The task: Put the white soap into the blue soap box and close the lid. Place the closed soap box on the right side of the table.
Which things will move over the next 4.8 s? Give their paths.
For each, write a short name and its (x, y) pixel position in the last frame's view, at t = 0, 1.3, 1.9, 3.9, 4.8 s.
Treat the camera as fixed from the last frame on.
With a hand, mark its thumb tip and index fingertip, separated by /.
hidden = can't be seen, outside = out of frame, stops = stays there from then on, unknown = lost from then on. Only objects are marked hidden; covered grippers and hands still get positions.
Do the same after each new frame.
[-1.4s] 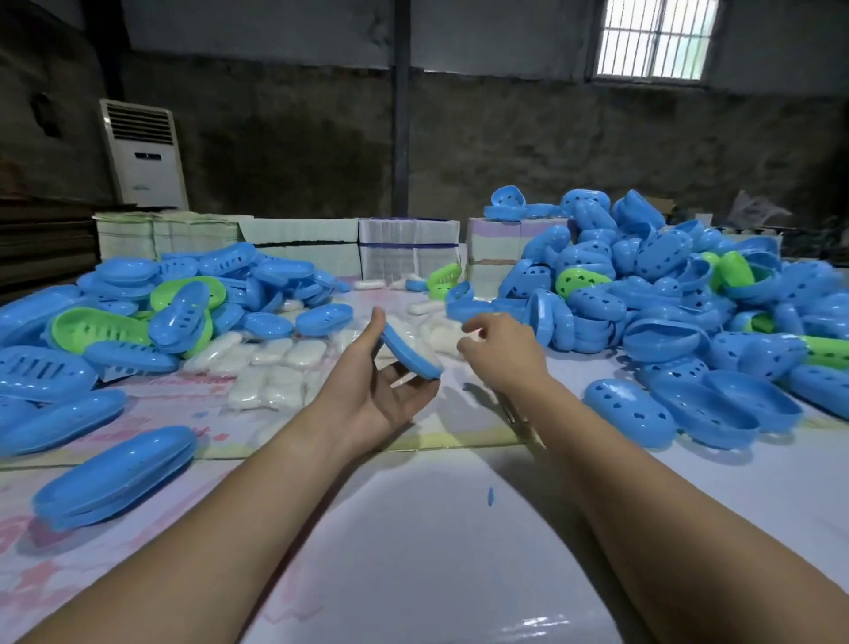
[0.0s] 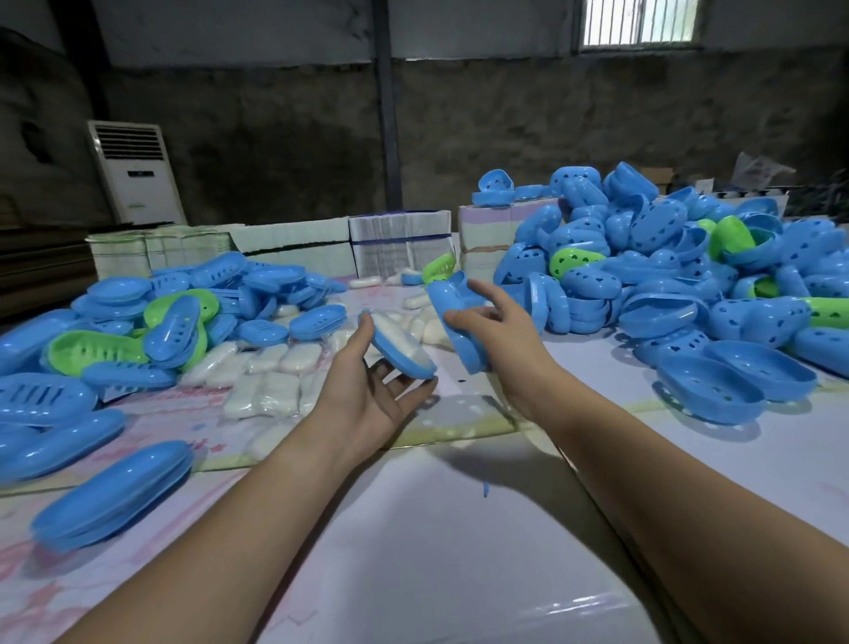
blue slotted soap box base: (398, 356) (396, 326) (400, 332) hidden hidden
blue perforated soap box lid: (459, 323) (420, 346) (415, 347) hidden hidden
left hand: (376, 314)/(405, 326) (414, 320)/(407, 299) (415, 327)/(407, 292) (435, 339)/(453, 343) (400, 335)/(409, 332)
right hand: (444, 314)/(463, 281) (418, 339)/(415, 300) (412, 345)/(410, 295) (833, 340)/(834, 323) (422, 354)/(409, 346)

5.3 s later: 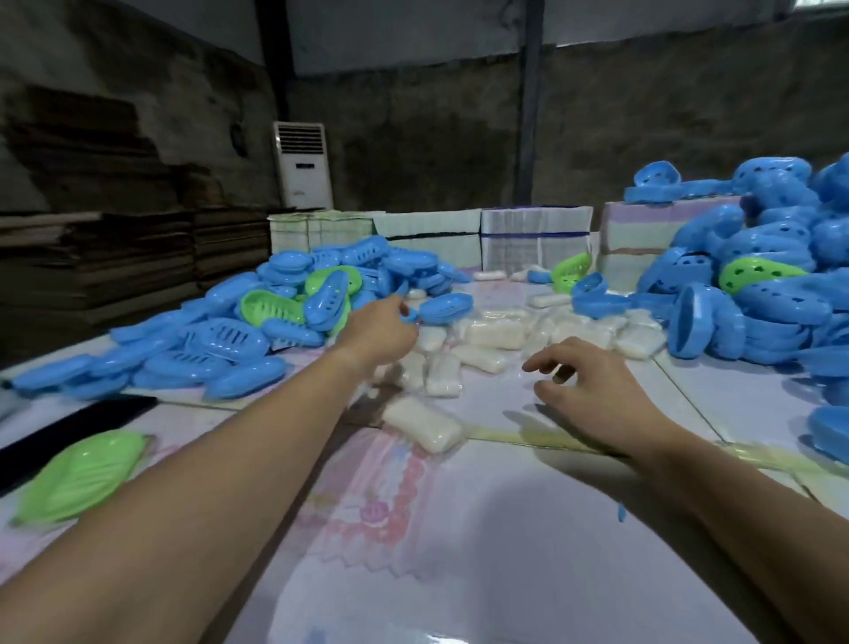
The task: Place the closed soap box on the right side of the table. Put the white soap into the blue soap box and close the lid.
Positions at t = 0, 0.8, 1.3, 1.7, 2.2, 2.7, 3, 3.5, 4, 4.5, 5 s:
blue slotted soap box base: (315, 387) (356, 341) (482, 351) (459, 371) (429, 349) (398, 324) (416, 329) (456, 330) (493, 336) (485, 343) (515, 349)
white wrapped soap bar: hidden hidden hidden hidden hidden hidden (555, 327) (564, 305) (511, 318) (502, 324) (506, 336)
blue perforated soap box lid: (832, 433) (832, 433) (832, 433) (832, 433) (832, 433) (832, 433) (832, 433) (832, 433) (832, 433) (832, 433) outside
left hand: (406, 327)/(406, 315) (349, 353)/(372, 340) (475, 325)/(480, 302) (496, 350)/(487, 331) (466, 300)/(461, 308) (459, 291)/(455, 308) (437, 303)/(478, 317) (470, 306)/(500, 323) (491, 310)/(511, 308) (488, 311)/(497, 304) (481, 314)/(501, 316)
right hand: (536, 385)/(519, 368) (534, 391)/(517, 376) (552, 375)/(537, 359) (562, 370)/(546, 356) (544, 355)/(540, 329) (540, 343)/(545, 347) (564, 335)/(578, 322) (576, 308)/(582, 278) (516, 331)/(509, 302) (511, 343)/(494, 331) (759, 408)/(756, 374)

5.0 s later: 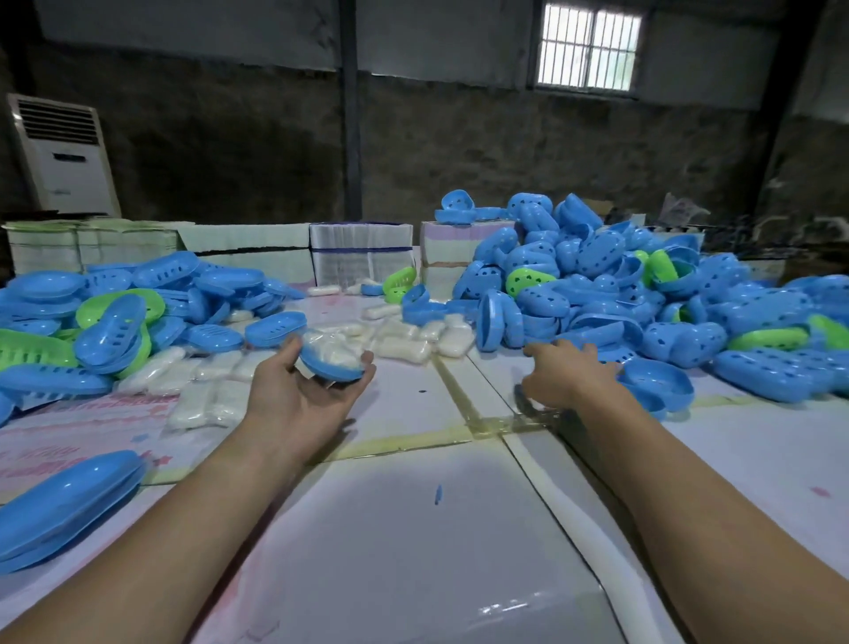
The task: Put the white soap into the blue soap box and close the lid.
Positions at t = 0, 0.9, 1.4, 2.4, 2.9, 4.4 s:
blue slotted soap box base: (332, 368) (333, 371) (349, 372) (334, 358) (323, 345) (338, 337)
white wrapped soap bar: (334, 352) (338, 354) (353, 354) hidden hidden hidden
blue perforated soap box lid: (642, 398) (470, 363) (406, 339) (351, 355) (346, 355) (358, 336)
left hand: (306, 333)/(328, 333) (314, 332)/(344, 337) (333, 336)/(343, 330) (341, 328)/(326, 304) (330, 323)/(313, 295) (337, 309)/(337, 274)
right hand: (530, 383)/(527, 357) (474, 398)/(476, 362) (428, 371)/(421, 361) (355, 363)/(343, 324) (350, 380)/(340, 307) (344, 342)/(354, 293)

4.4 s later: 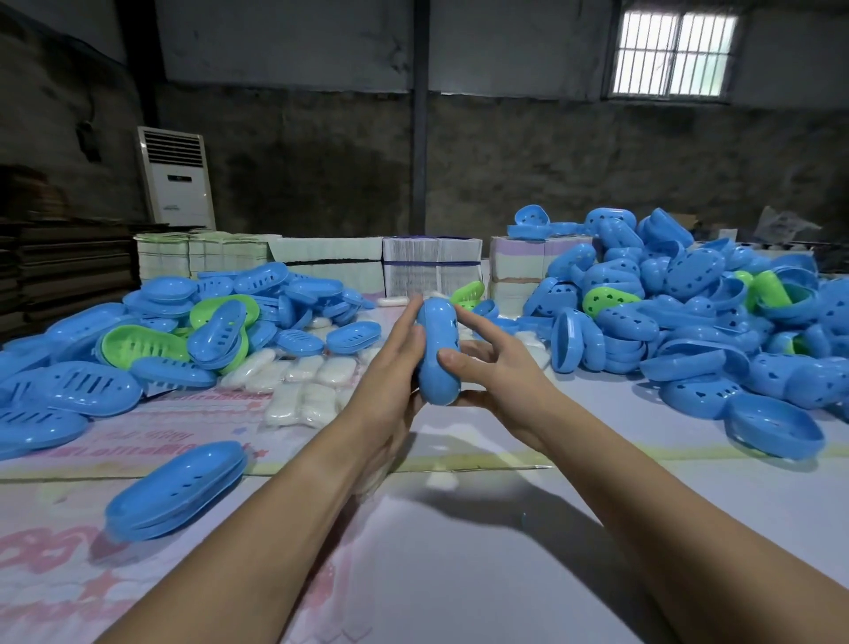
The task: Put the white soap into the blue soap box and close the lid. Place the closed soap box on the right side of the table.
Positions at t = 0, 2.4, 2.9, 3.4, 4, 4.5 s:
blue perforated soap box lid: (442, 351) outside hidden hidden hidden hidden
blue slotted soap box base: (176, 485) (176, 485) (176, 485) (176, 485) (173, 472) (236, 447)
blue slotted soap box base: hidden hidden hidden hidden (159, 518) (235, 477)

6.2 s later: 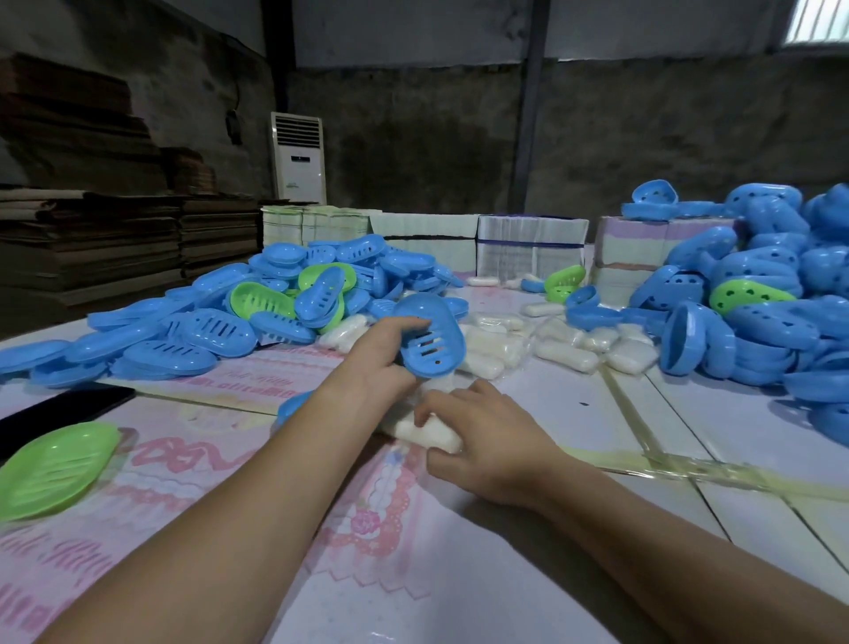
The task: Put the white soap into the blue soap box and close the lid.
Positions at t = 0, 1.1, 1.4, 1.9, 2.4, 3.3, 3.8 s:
blue slotted soap box base: (428, 336) (486, 378) (517, 369) (518, 374) (525, 374) (508, 376) (505, 385)
white wrapped soap bar: (424, 429) (492, 346) (522, 333) (516, 359) (522, 355) (506, 359) (503, 367)
blue perforated soap box lid: (682, 339) (682, 339) (682, 339) (682, 339) (681, 327) (523, 319) (525, 326)
left hand: (434, 327)/(439, 322) (477, 312)/(494, 317) (504, 301)/(519, 309) (480, 322)/(538, 335) (487, 317)/(538, 331) (475, 310)/(527, 317) (475, 310)/(527, 331)
right hand: (418, 451)/(414, 416) (490, 363)/(495, 335) (521, 346)/(524, 321) (549, 324)/(533, 323) (651, 370)/(668, 355) (532, 346)/(511, 280) (506, 346)/(504, 305)

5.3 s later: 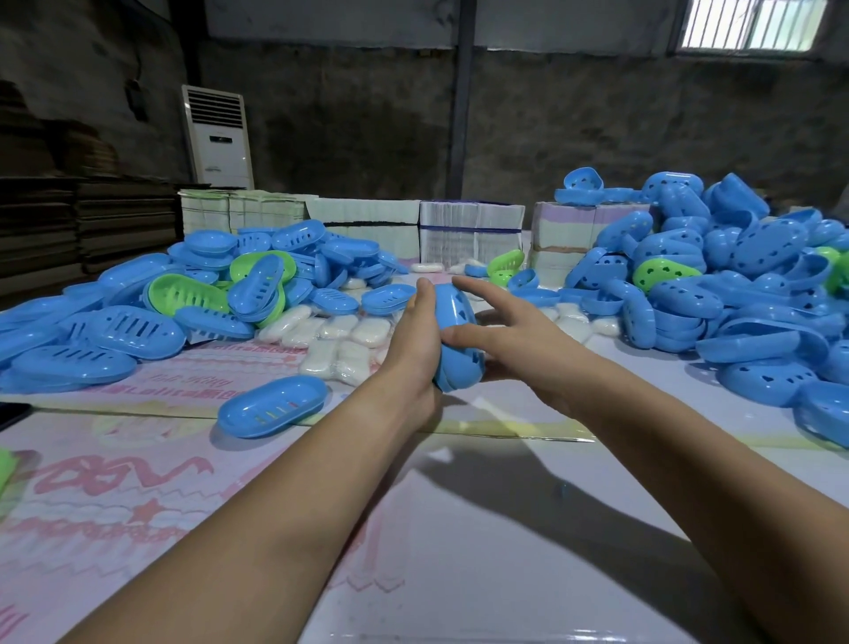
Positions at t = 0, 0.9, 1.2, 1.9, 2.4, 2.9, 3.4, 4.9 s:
left hand: (427, 278)/(454, 301) (431, 277)/(464, 296) (424, 279)/(458, 290) (442, 269)/(451, 271) (448, 278)/(460, 281) (434, 276)/(455, 288) (432, 273)/(456, 281) (434, 277)/(452, 278)
right hand: (440, 334)/(446, 275) (445, 338)/(448, 276) (446, 339)/(447, 274) (452, 321)/(457, 269) (452, 320)/(458, 273) (451, 321)/(459, 272) (449, 317)/(465, 263) (444, 323)/(454, 274)

